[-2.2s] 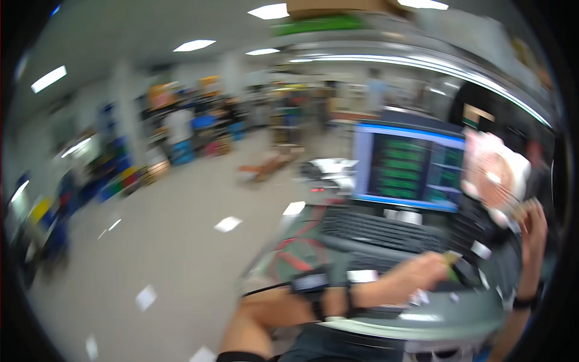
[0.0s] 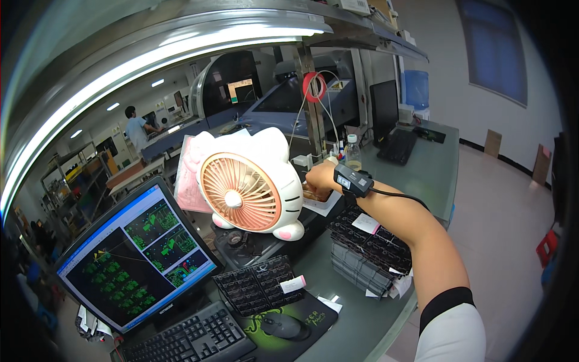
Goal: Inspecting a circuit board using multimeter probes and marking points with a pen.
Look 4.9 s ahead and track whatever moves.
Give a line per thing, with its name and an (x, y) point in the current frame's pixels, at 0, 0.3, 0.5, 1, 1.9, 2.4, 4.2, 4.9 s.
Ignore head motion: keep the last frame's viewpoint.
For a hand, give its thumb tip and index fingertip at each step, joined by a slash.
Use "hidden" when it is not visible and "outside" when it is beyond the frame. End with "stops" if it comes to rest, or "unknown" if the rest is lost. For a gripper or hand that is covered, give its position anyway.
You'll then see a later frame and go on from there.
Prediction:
right hand: (319, 194)/(319, 190) (314, 194)/(314, 189) (311, 194)/(311, 192) (313, 191)/(310, 191) (314, 195)/(310, 191) (313, 184)/(313, 181) outside outside

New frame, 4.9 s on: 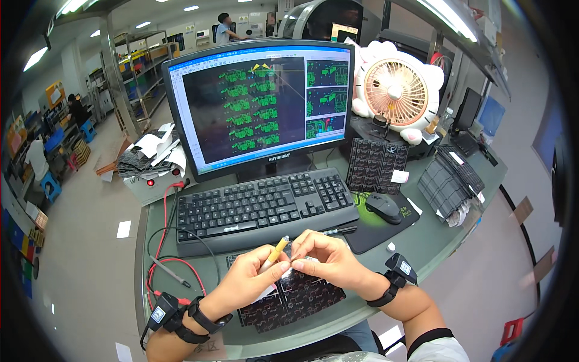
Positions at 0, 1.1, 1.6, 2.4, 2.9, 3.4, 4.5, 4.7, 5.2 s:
white pen-like tool with yellow grip: (271, 260) (280, 268) (282, 269) (286, 269) (294, 271) (296, 262) (298, 265) (299, 268) (298, 270)
left hand: (289, 265)/(288, 265) (287, 273)/(288, 263) (288, 276)/(288, 266) (291, 276)/(290, 271) (297, 277)/(299, 277) (284, 265)/(296, 284) (291, 266)/(301, 275) (292, 271)/(304, 278) (289, 270)/(307, 275)
right hand: (297, 266)/(295, 261) (323, 245)/(325, 251) (320, 248)/(324, 251) (311, 259)/(314, 257) (312, 263)/(314, 252) (329, 238)/(323, 232) (328, 245)/(330, 243) (326, 247)/(328, 244) (324, 248)/(315, 242)

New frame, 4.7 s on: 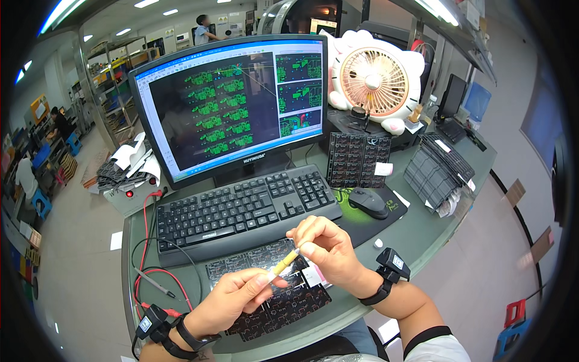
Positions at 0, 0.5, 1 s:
right hand: (300, 250)/(302, 246) (298, 251)/(289, 245) (298, 256)/(291, 253)

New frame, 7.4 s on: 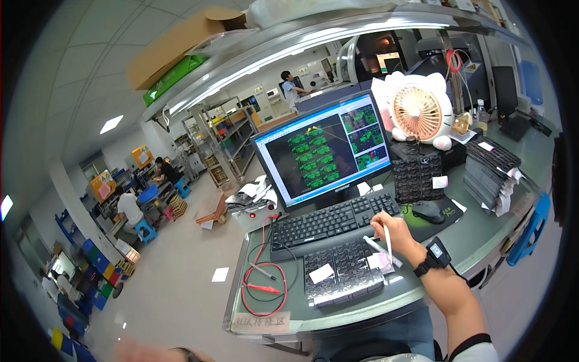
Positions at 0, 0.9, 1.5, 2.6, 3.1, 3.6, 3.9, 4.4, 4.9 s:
white pen-like tool with yellow grip: (388, 243) (393, 252) (397, 247) (403, 292) (430, 250) (417, 206) (404, 212) (402, 208) (402, 213)
red and grey multimeter probes: (262, 280) (246, 289) (227, 278) (300, 263) (263, 242) (255, 250) stops
white paper label: (321, 273) (321, 273) (321, 273) (332, 283) (332, 277) stops
left hand: (159, 349)/(159, 343) (251, 300)/(238, 285) (227, 273)/(228, 280) (303, 252)/(319, 255) (261, 233)/(275, 236) (251, 248)/(255, 247) stops
right hand: (374, 224)/(377, 223) (371, 241)/(381, 240) (374, 235)/(379, 237) (386, 295)/(396, 282) (404, 254)/(416, 246) (396, 196)/(396, 199) (391, 200)/(391, 199) stops

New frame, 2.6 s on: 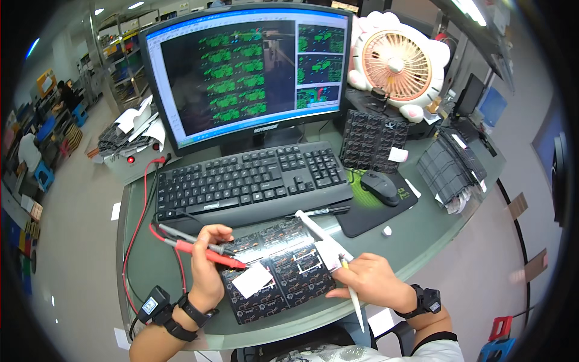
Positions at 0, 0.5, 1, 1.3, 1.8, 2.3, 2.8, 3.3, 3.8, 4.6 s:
white pen-like tool with yellow grip: (354, 294) (414, 263) (375, 179) (350, 179) (347, 172) (349, 181) (361, 194) (321, 236) (323, 236) (326, 226)
red and grey multimeter probes: (201, 247) (139, 221) (130, 237) (128, 236) (127, 239) (126, 239) (159, 238) (172, 231) (178, 232) (171, 231)
left hand: (204, 233)/(228, 235) (134, 204)/(158, 207) (124, 228)/(130, 223) (121, 224)/(131, 225) (122, 226)/(132, 226) (124, 225)/(134, 227) (188, 230)/(193, 226) (187, 219)/(206, 221) (189, 219)/(206, 219) (181, 215)/(202, 221)
right hand: (329, 295)/(343, 279) (373, 259)/(385, 245) (348, 157)/(344, 160) (334, 159)/(333, 156) (332, 154)/(335, 153) (331, 159)/(333, 157) (349, 172)/(349, 170) (298, 245)/(295, 219) (300, 243)/(295, 222) (303, 230)/(301, 210)

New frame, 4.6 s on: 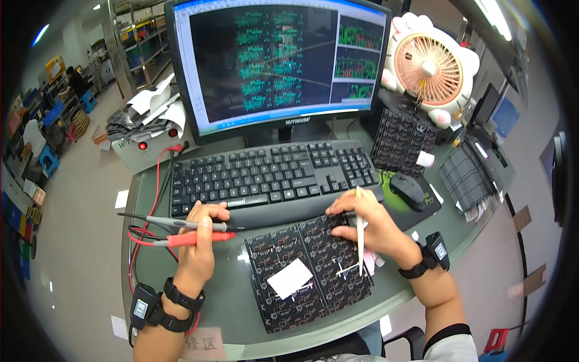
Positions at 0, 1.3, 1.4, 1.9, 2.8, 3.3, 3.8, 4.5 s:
white pen-like tool with yellow grip: (360, 232) (310, 285) (323, 270) (309, 275) (366, 229) (371, 219) stops
red and grey multimeter probes: (188, 232) (223, 324) (226, 328) (224, 324) (188, 278) (196, 271) (190, 274) (201, 278)
white paper label: (289, 279) (291, 277) (282, 273) (277, 266) (285, 259) (287, 248) stops
left hand: (202, 215)/(224, 221) (260, 335)/(273, 334) (267, 337)/(277, 335) (258, 340)/(273, 333) (193, 268)/(225, 277) (224, 267)/(219, 262) (222, 267)/(223, 264) (236, 279)/(221, 265)
right hand: (334, 235)/(335, 214) (287, 289)/(279, 277) (293, 280)/(295, 269) (292, 276)/(287, 269) (343, 229)/(349, 208) (346, 221)/(354, 202) (352, 210)/(358, 197) (351, 209)/(357, 196)

